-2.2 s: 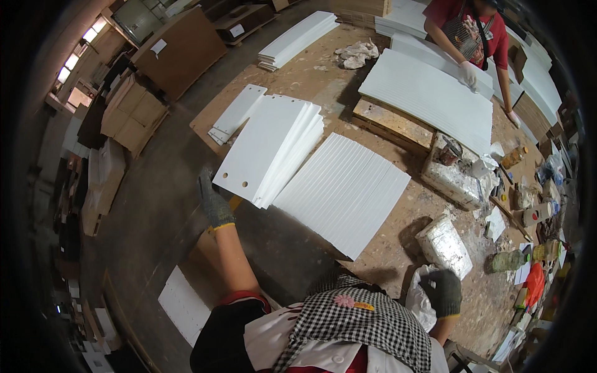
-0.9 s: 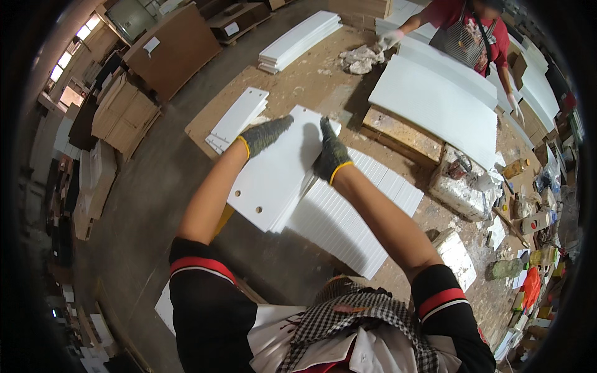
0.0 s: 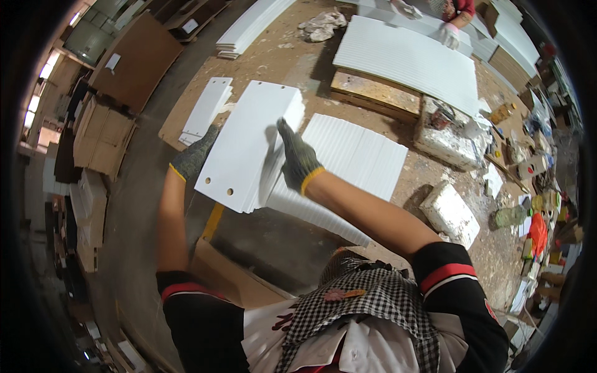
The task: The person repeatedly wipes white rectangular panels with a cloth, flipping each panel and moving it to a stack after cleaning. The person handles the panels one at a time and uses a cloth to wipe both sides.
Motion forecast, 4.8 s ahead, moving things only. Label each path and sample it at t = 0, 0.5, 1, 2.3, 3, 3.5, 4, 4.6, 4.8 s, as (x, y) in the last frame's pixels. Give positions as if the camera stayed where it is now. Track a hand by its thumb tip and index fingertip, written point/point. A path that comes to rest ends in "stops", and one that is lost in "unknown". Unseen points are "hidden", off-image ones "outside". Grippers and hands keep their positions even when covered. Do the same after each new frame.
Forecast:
white cloth: (415, 273) (415, 273) (463, 269) (478, 281) (492, 219) (458, 262) (497, 229) (463, 244) (478, 215)
white panel with holes: hidden hidden hidden (429, 215) (462, 227) (457, 218) (478, 235) (479, 218) (468, 224)
left hand: (216, 133)/(223, 136) (155, 165)/(171, 137) (386, 256)/(389, 243) (406, 243)/(405, 235) (441, 235)/(442, 231) (418, 218)/(431, 221) (463, 254)/(464, 245) (461, 261)/(468, 251) (452, 263)/(461, 254)
right hand: (270, 131)/(282, 132) (378, 159)/(372, 147) (440, 266)/(446, 255) (481, 272)/(487, 266) (497, 192)/(497, 186) (453, 273)/(449, 265) (500, 219)/(498, 211) (457, 231)/(464, 214) (488, 191)/(487, 187)

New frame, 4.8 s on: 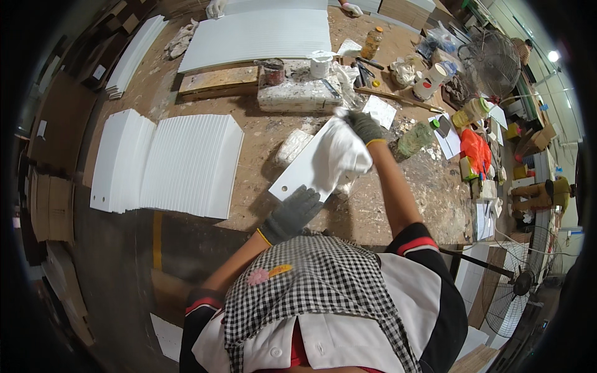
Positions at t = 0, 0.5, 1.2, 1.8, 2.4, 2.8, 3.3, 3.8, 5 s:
white cloth: (343, 151) (313, 196) (412, 207) stops
white panel with holes: (312, 165) (321, 155) (316, 175) (306, 177) stops
thin metal scraper blade: (330, 88) (330, 88) (328, 83) (322, 140) (318, 141) (321, 138) (324, 131) (308, 156) (295, 169)
left hand: (311, 215)/(319, 202) (267, 179)/(279, 177) (277, 206)/(280, 199) (274, 202)/(274, 189) (275, 200)/(276, 188) (274, 198)/(276, 187) (274, 198)/(276, 187) (272, 200)/(275, 191) (282, 216)/(284, 208)
right hand: (344, 121)/(347, 117) (313, 216)/(308, 208) (334, 92)/(341, 88) (328, 148)/(330, 139) (327, 150)/(325, 141) (326, 142)/(327, 135) (326, 139)/(328, 131) (317, 162)/(315, 153) (308, 177)/(306, 163)

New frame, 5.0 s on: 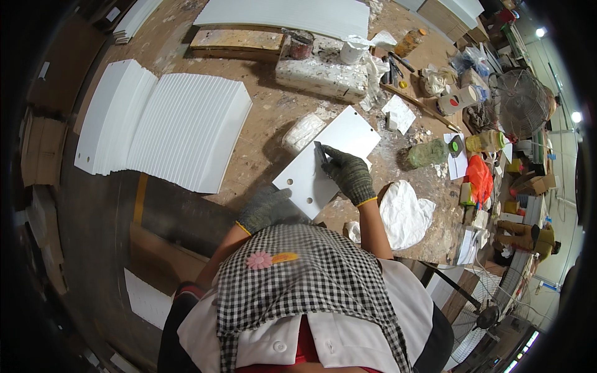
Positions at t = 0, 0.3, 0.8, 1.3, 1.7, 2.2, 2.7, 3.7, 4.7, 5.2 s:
white panel with holes: (325, 162) (326, 162) (326, 163) (330, 163) (331, 161) (335, 154) (335, 155) (334, 150) (332, 144) (350, 148)
thin metal scraper blade: (320, 152) (318, 154) (311, 160) (321, 151) (356, 72) stops
small white block: (393, 120) (393, 120) (393, 120) (393, 120) (396, 118) (401, 115) (412, 140) (354, 182) (370, 174) (310, 151)
left hand: (288, 196)/(291, 188) (292, 202)/(292, 195) (291, 204)/(292, 193) (294, 195)/(296, 194) (295, 192)/(296, 188) (303, 184)/(305, 182) (303, 181)/(302, 167) (303, 176)/(301, 163) (302, 173)/(301, 162) (312, 175)/(297, 147)
right hand: (327, 162)/(327, 147) (326, 164)/(326, 148) (316, 175)/(314, 159) (333, 157)/(325, 149) (366, 82)/(363, 74) (395, 112)/(403, 108) (406, 139)/(403, 130) (351, 192)/(353, 177) (357, 186)/(362, 168) (308, 170)/(315, 128)

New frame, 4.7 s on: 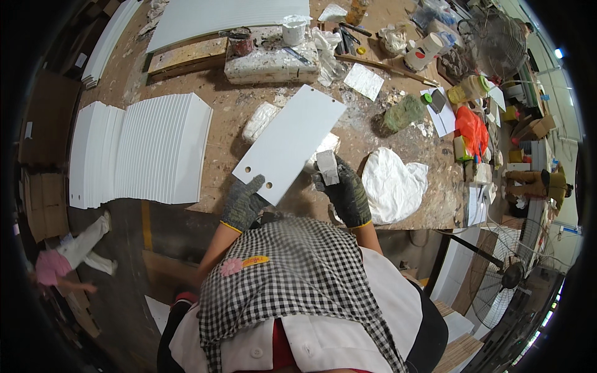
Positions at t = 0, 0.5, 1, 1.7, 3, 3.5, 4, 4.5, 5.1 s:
white panel with holes: (290, 144) (302, 147) (295, 147) stops
small white block: (327, 168) (243, 164) (218, 145) (240, 57) (266, 44) (234, 66) (293, 164) (280, 159) (279, 162)
small white putty spatula: (300, 20) (300, 20) (298, 20) (294, 20) (301, 43) (301, 16) outside stops
left hand: (262, 182)/(261, 170) (257, 187)/(240, 160) (226, 160)/(217, 143) (238, 73)/(231, 50) (268, 55)/(257, 44) (237, 78)/(225, 66) (287, 179)/(282, 158) (275, 176)/(268, 157) (273, 181)/(265, 160)
right hand: (320, 183)/(321, 162) (246, 184)/(244, 138) (275, 20)/(277, 19) (298, 15)/(298, 16) (323, 53)/(320, 54) (307, 12)/(316, 17) (291, 178)/(286, 157) (282, 178)/(276, 150) (279, 181)/(274, 152)

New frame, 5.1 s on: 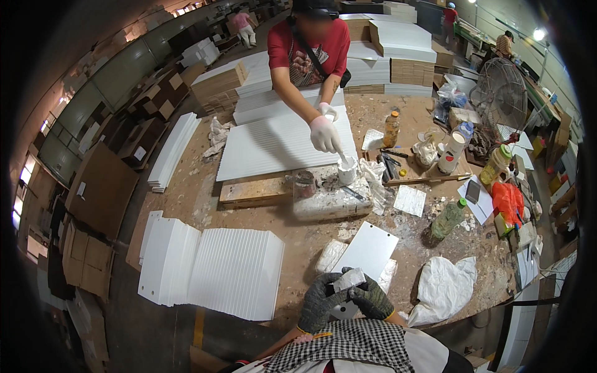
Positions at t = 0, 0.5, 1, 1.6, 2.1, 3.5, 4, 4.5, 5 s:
white cloth: (445, 287) (445, 287) (445, 287) (445, 287) (445, 287) (433, 294) (407, 292) (452, 256) (405, 256)
white panel with holes: (363, 261) (363, 261) (363, 261) (361, 264) (360, 266) (358, 266) (387, 277) (395, 277) (363, 282)
small white block: (349, 280) (407, 252) (418, 203) (408, 246) (406, 230) (410, 203) stops
left hand: (346, 292)/(339, 279) (321, 275)/(316, 265) (305, 297)/(302, 290) (340, 292)/(344, 291) (337, 291)/(340, 287) (337, 293)/(336, 284) (354, 318)/(354, 303) (347, 328)/(350, 315) (346, 299)/(336, 290)
right hand: (350, 291)/(344, 273) (403, 259)/(397, 246) (414, 205)/(420, 199) (409, 255)/(413, 239) (408, 239)/(411, 224) (434, 282)/(441, 281) (404, 280)/(405, 272) (457, 242)/(456, 232) (385, 276)/(401, 251)

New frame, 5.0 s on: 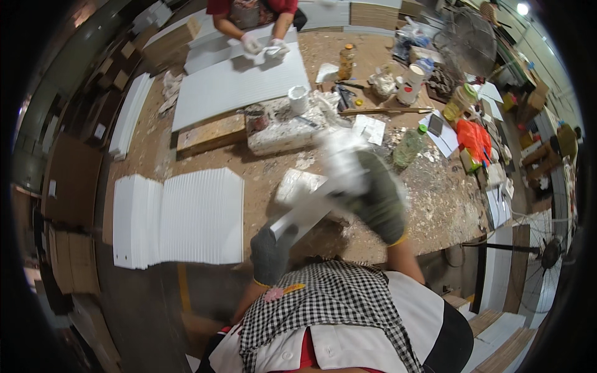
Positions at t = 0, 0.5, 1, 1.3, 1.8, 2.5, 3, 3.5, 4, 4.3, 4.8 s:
white cloth: (343, 160) (391, 159) (308, 206) (380, 162) (320, 190) (314, 217) (308, 203) (350, 210) (322, 208) (317, 205) (311, 195)
white panel with holes: (312, 207) (325, 193) (321, 193) (321, 195) (338, 186) (327, 188) (333, 196) (205, 240) (111, 242) (105, 239) (113, 223)
left hand: (295, 228)/(284, 218) (296, 225)/(287, 218) (291, 223)/(292, 218) (294, 217)/(295, 213) (327, 232)/(332, 221) (270, 210)/(295, 206) (305, 237)/(300, 225) (210, 273)/(210, 261) (123, 270)/(116, 255) (118, 274)/(103, 260) (131, 262)/(107, 243)
right hand: (332, 195)/(347, 165) (399, 141)/(398, 132) (309, 208)/(309, 197) (381, 140)/(383, 136) (318, 198)/(315, 185) (310, 235)/(306, 215) (320, 213)/(322, 191) (363, 190)/(364, 181) (330, 208)/(339, 198) (323, 207)/(333, 196) (317, 200)/(324, 189)

